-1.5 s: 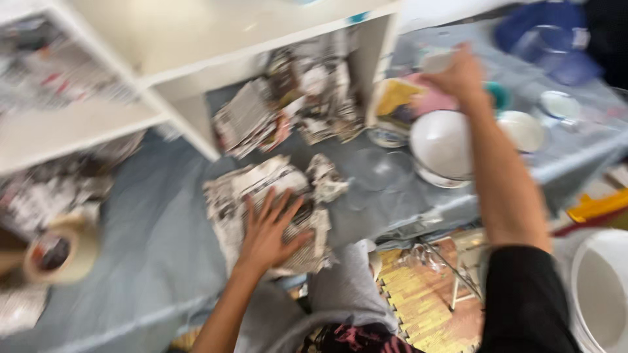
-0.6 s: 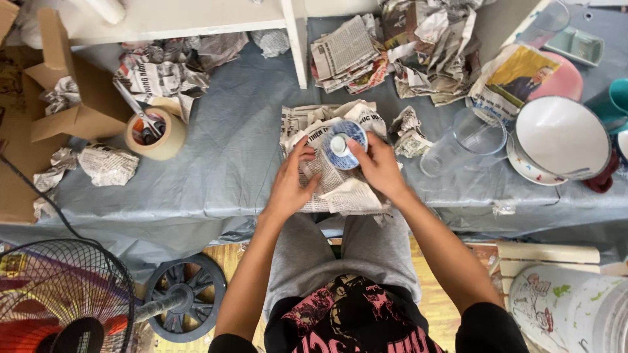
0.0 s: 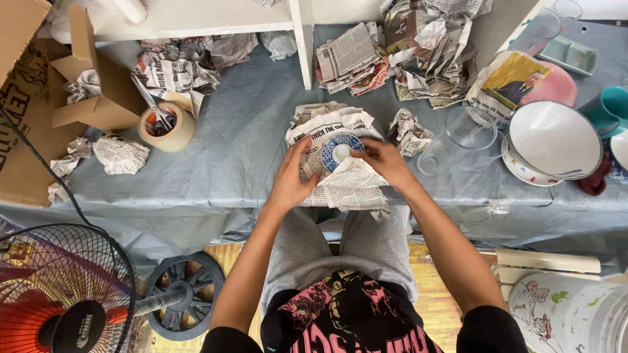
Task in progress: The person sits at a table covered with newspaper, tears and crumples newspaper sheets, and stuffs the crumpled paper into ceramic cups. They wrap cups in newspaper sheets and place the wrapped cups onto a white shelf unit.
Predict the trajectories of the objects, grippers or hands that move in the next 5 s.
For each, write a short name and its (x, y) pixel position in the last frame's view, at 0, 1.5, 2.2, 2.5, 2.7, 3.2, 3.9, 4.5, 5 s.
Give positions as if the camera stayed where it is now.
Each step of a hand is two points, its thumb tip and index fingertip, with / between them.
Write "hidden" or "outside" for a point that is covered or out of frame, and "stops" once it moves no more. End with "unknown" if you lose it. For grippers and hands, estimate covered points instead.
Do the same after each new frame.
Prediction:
small white dish with blue patterned underside: (342, 153) (334, 162) (337, 160) (337, 164) (338, 163) (338, 157) stops
left hand: (318, 174)/(309, 136) (313, 198)/(309, 180) (304, 225)/(323, 188) (288, 200)/(319, 178) (316, 201)/(339, 190) (348, 177)/(344, 169) (354, 173)/(350, 161) (347, 174)/(345, 154) (347, 161)/(340, 139)
right hand: (354, 155)/(350, 147) (354, 158)/(346, 154) (353, 183)/(342, 176) (355, 185)/(344, 179) (356, 186)/(345, 180) (361, 181)/(353, 171) (362, 187)/(357, 173) (372, 166)/(367, 158) (365, 197)/(399, 182)

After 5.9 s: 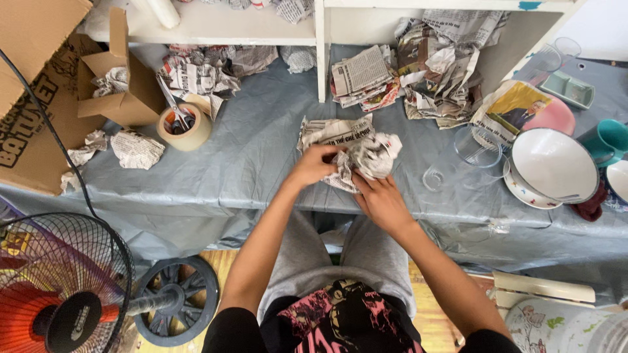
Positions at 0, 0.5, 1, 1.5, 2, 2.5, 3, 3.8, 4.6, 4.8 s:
wrinkled newspaper sheet with bold headline: (343, 150) (321, 165) (361, 167) (358, 174) (345, 175) (357, 192) (345, 184) (314, 144) outside outside
small crumpled newspaper wad: (378, 153) (369, 168) hidden hidden hidden hidden hidden hidden hidden hidden
left hand: (340, 166)/(345, 148) (329, 190)/(330, 178) (354, 196)/(354, 166) (340, 203)/(347, 186) (332, 202)/(344, 192) (352, 208)/(348, 171) (345, 166)/(339, 182) (279, 118)/(297, 142) outside outside
right hand: (356, 198)/(356, 178) (349, 208)/(342, 191) (368, 210)/(355, 194) (366, 202)/(367, 181) (358, 206)/(350, 165) (361, 209)/(361, 187) (359, 169)/(356, 166) (330, 123)/(320, 129) outside outside

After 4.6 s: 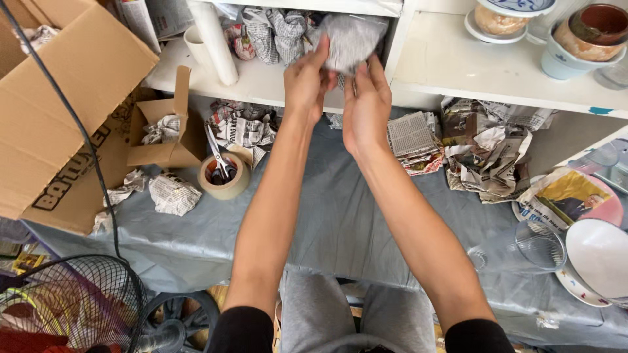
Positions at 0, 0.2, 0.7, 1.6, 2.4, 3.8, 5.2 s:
flat newspaper sheet with dense print: hidden hidden hidden (409, 133) (410, 147) (378, 216) (375, 226)
left hand: (324, 41)/(332, 59) (337, 18)/(340, 43) (340, 21)/(332, 55) (396, 161)/(402, 154) (388, 162)/(387, 146) (340, 240)/(340, 239) (390, 261)/(394, 236)
right hand: (363, 70)/(366, 54) (349, 67)/(370, 48) (343, 102)/(360, 71) (405, 172)/(417, 155) (410, 178)/(448, 160) (421, 246)/(447, 218) (416, 176)/(424, 164)

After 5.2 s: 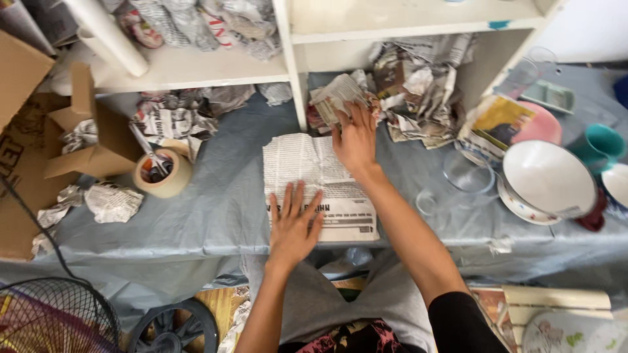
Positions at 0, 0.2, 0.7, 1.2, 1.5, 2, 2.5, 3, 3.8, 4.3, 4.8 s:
blue-rimmed patterned saucer: hidden hidden hidden hidden hidden outside outside outside outside outside (326, 10)
left hand: (321, 216)/(320, 191) (317, 213)/(315, 188) (314, 215)/(310, 190) stops
right hand: (334, 128)/(339, 114) (322, 125)/(331, 114) (325, 129)/(337, 116) (320, 124)/(322, 118) (327, 47)/(339, 46) outside outside outside outside outside (336, 41)/(336, 27)

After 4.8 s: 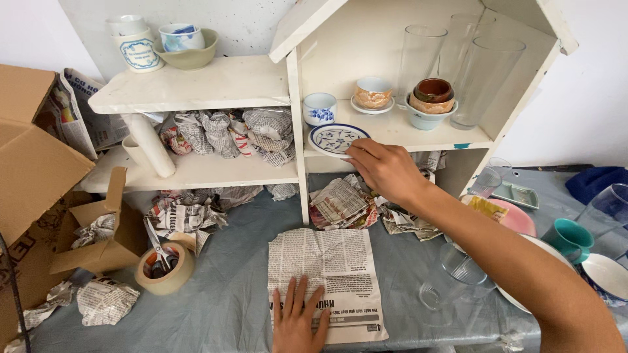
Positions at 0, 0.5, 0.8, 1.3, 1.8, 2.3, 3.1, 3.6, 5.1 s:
flat newspaper sheet with dense print: (325, 285) (325, 285) (325, 285) (325, 285) (325, 285) (325, 285) (325, 285) (328, 277) (318, 263)
blue-rimmed patterned saucer: (339, 139) (333, 128) stops
orange patterned teacup: (373, 93) (373, 93) (373, 93) (369, 76) (330, 124) stops
small white dish: (372, 105) (372, 105) (372, 105) (372, 105) (368, 99) (364, 93) (317, 285) (318, 283) hidden
left hand: (325, 310)/(319, 286) (326, 310)/(320, 287) (326, 311)/(320, 287) (324, 310)/(318, 287) (325, 308)/(319, 286) (323, 306)/(317, 283) outside/(296, 299) (301, 312)/(301, 301) (319, 284)/(316, 271)
right hand: (351, 162)/(352, 154) (343, 148)/(340, 141) (350, 127)/(351, 115) (362, 95)/(368, 87) (362, 109)/(357, 95) (377, 101)/(375, 98) (336, 307)/(329, 292) (360, 337)/(361, 288) (325, 278)/(328, 268)

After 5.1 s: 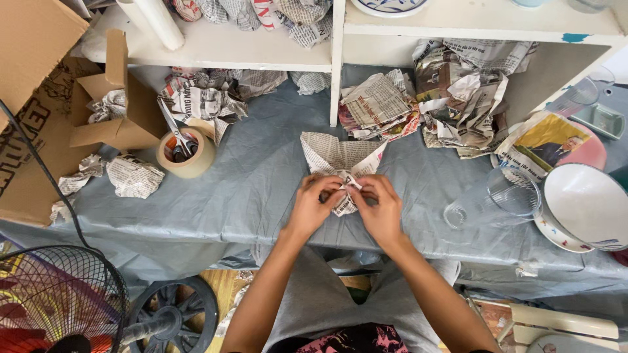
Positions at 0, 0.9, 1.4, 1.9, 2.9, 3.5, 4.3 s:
flat newspaper sheet with dense print: (342, 169) (328, 193) (354, 207) (345, 219) (355, 217) (310, 129) outside
left hand: (342, 193)/(340, 180) (324, 209)/(335, 205) (338, 217)/(355, 203) (344, 224)/(357, 189) (365, 228)/(353, 223) (288, 124)/(292, 115) outside
right hand: (350, 188)/(355, 179) (343, 243)/(336, 232) (359, 242)/(350, 231) (360, 252)/(348, 238) (374, 225)/(373, 211) (334, 128)/(325, 123) (268, 25)/outside

